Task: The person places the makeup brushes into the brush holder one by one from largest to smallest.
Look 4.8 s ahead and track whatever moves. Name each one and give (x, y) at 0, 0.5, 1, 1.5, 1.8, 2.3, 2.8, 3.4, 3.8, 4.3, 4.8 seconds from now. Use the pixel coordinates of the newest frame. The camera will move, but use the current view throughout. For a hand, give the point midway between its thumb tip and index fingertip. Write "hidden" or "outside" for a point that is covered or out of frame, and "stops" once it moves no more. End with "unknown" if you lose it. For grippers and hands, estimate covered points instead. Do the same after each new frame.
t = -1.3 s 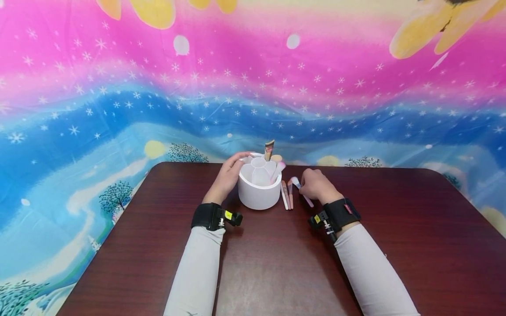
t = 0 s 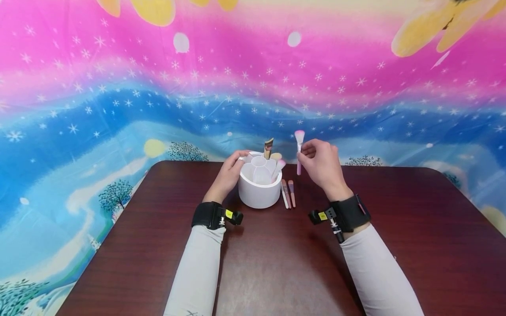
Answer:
pink-tipped fluffy makeup brush: (299, 153) (294, 147) (287, 150) (281, 159) (279, 162) (279, 166) (277, 171) stops
right hand: (303, 152) (297, 147) (289, 150) (282, 158) (282, 161) (282, 165) (281, 167) (290, 160) (299, 159) (296, 180) (296, 189)

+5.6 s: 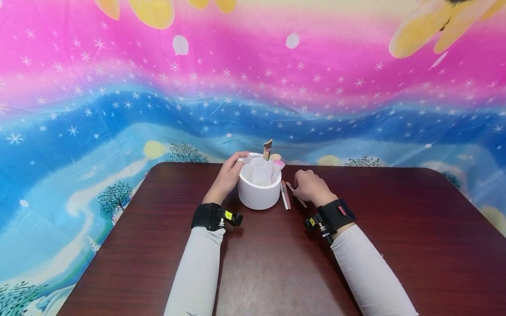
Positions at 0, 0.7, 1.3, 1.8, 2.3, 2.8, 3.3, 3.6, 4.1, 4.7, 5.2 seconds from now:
small pink flat brush: (297, 196) (302, 166) (297, 156) (290, 155) (282, 159) (276, 162) (271, 170) (269, 176) (269, 180) stops
right hand: (300, 192) (304, 163) (299, 153) (293, 153) (284, 158) (279, 163) (274, 171) (274, 174) (274, 175) (281, 166) (291, 174)

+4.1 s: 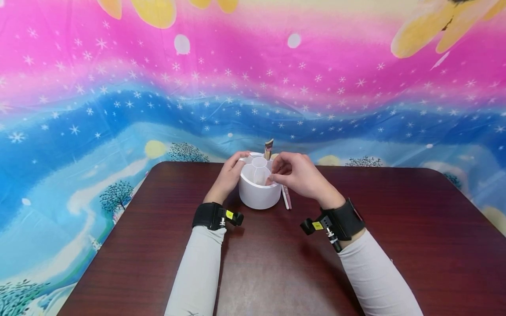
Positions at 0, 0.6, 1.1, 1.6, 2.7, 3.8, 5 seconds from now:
slim brown-bristled pink brush: (288, 195) (288, 195) (288, 195) (288, 195) (292, 193) (293, 177) (285, 159)
right hand: (275, 175) (282, 166) (292, 174) (290, 187) (296, 195) (296, 179) (286, 163)

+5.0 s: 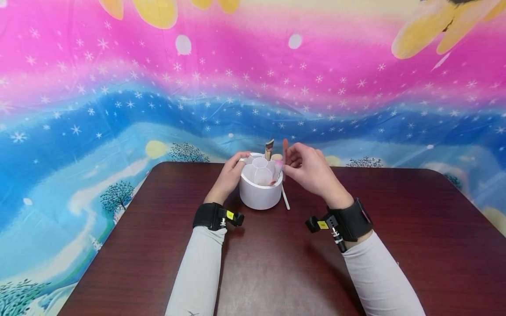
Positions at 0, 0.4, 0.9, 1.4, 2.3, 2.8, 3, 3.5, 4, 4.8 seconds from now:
slim brown-bristled pink brush: (285, 160) (278, 161) (270, 171) (268, 180) stops
right hand: (287, 163) (279, 166) (275, 170) (274, 169) (286, 162) (289, 171) (288, 179) (288, 191) (289, 195) (296, 193)

